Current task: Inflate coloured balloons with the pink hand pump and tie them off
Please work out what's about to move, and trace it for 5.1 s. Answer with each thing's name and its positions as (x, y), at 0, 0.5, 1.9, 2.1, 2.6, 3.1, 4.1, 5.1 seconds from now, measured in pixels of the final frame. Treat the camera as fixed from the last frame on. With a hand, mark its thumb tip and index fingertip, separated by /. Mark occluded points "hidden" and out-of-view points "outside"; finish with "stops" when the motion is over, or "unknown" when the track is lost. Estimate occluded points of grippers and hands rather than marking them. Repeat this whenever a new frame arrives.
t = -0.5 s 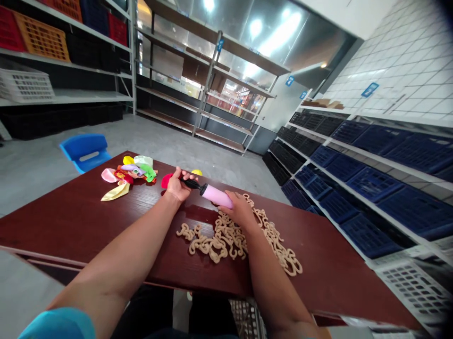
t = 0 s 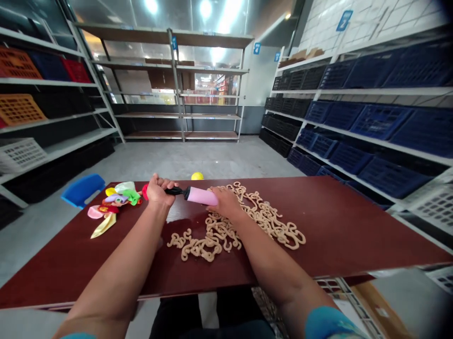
pink hand pump: (198, 196) (200, 187) (201, 188) (199, 190) (196, 189) (204, 187) (208, 187) (210, 189)
red balloon: (145, 192) (111, 142) (93, 125) (117, 139) (140, 145) (135, 124) (150, 112) (107, 102)
left hand: (156, 173)/(157, 187) (139, 141)/(136, 154) (130, 123)/(127, 141) (145, 135)/(148, 154) (167, 156)/(168, 152) (168, 144)/(160, 146) (179, 141)/(172, 140) (159, 137)/(152, 137)
right hand: (208, 208)/(210, 190) (212, 200)/(216, 191) (209, 203)/(211, 191) (207, 204)/(209, 191) (207, 203)/(210, 190) (210, 201)/(214, 190) stops

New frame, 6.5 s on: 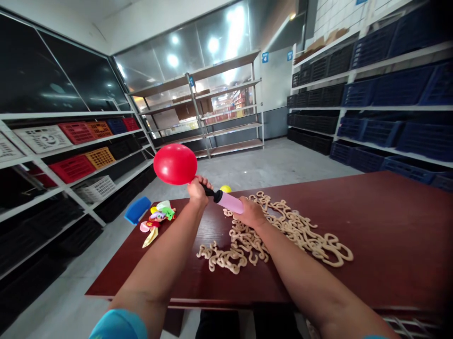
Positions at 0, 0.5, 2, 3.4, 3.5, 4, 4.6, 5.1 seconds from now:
red balloon: (175, 164) (115, 148) (172, 168) (123, 152) (111, 148) (169, 165) (114, 154) (168, 164)
left hand: (202, 178)/(198, 181) (161, 165)/(156, 166) (199, 183)/(195, 186) (167, 169)/(162, 170) (161, 166)/(156, 167) (198, 182)/(194, 185) (163, 171)/(157, 172) (197, 182)/(194, 186)

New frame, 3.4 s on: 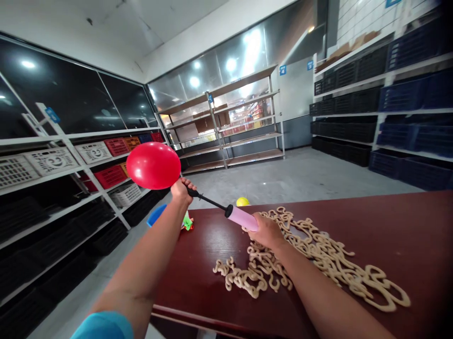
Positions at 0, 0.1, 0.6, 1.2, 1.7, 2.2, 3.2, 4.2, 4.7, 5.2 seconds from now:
pink hand pump: (239, 217) (238, 216) (241, 218) (238, 218) (242, 218) (239, 216) (239, 217) (240, 219) (241, 219) (272, 236)
red balloon: (154, 166) (145, 163) (190, 178) (146, 168) (189, 176) (149, 164) (147, 172) (152, 170) (180, 177) (185, 200)
left hand: (188, 181)/(183, 182) (183, 178)/(179, 179) (216, 195)/(212, 197) (184, 183)/(179, 184) (215, 195)/(212, 198) (186, 181)/(182, 182) (187, 186)/(183, 187) (190, 188)/(186, 189) (212, 197)/(209, 200) (218, 211)/(215, 212)
right hand: (249, 228)/(252, 221) (249, 228)/(252, 220) (250, 229)/(252, 219) (250, 228)/(252, 220) (250, 229)/(253, 219) (250, 228)/(252, 220) (251, 228)/(253, 220) (251, 229)/(254, 220) (247, 231)/(251, 215) (243, 233)/(236, 221)

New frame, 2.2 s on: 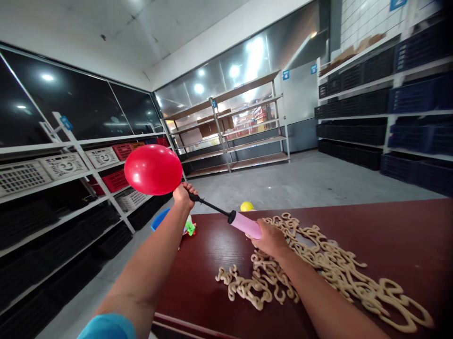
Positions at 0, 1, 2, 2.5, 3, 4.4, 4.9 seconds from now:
pink hand pump: (241, 222) (242, 223) (243, 225) (243, 225) (276, 243) hidden (268, 247)
red balloon: (153, 169) (151, 177) (156, 175) (183, 182) (188, 205) (271, 219) (270, 199)
left hand: (189, 185)/(185, 187) (190, 191)/(186, 192) (193, 193)/(189, 194) (215, 202)/(212, 205) (221, 217)/(218, 217) (245, 247)/(240, 246) (244, 238)/(247, 247)
right hand: (253, 234)/(256, 226) (254, 234)/(257, 226) (255, 236)/(257, 226) (250, 237)/(255, 221) (246, 240)/(239, 227) unknown

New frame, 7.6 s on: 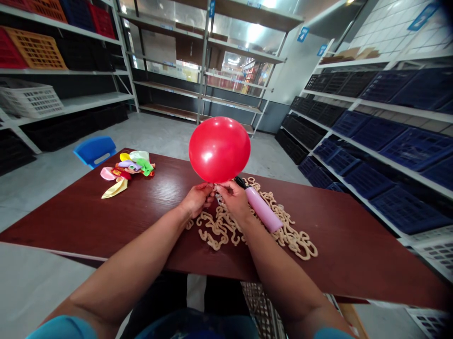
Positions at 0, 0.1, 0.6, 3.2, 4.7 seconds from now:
red balloon: (219, 150) (214, 156) (228, 160) (214, 160) (214, 155)
beige curly clip: (215, 187) (217, 188) (219, 189) (204, 184) (210, 186)
left hand: (217, 185)/(215, 189) (218, 187)/(215, 190) (216, 185)/(216, 188) (206, 180)/(207, 190) (214, 184)/(216, 190)
right hand: (220, 187)/(219, 186) (223, 185)/(223, 185) (225, 184)/(225, 185) (211, 190)/(210, 190) (217, 186)/(214, 189)

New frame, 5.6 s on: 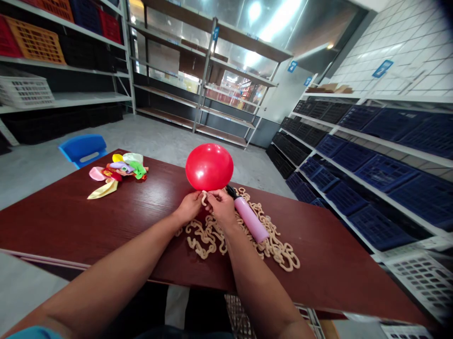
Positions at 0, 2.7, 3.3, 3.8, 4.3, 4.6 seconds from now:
red balloon: (210, 168) (211, 149) hidden hidden hidden hidden
beige curly clip: (204, 198) (208, 170) hidden hidden hidden hidden
red balloon with yellow print: (112, 174) (112, 174) (112, 174) (110, 168) (186, 185) (206, 186)
left hand: (208, 193)/(208, 201) (214, 177)/(212, 173) (98, 166)/(98, 174) (109, 165)/(108, 167) (177, 176)/(180, 176) (196, 178)/(197, 181)
right hand: (208, 193)/(207, 195) (205, 199)/(205, 192) (203, 201)/(202, 194) (204, 200)/(203, 193) (202, 197)/(198, 190) (206, 192)/(204, 191)

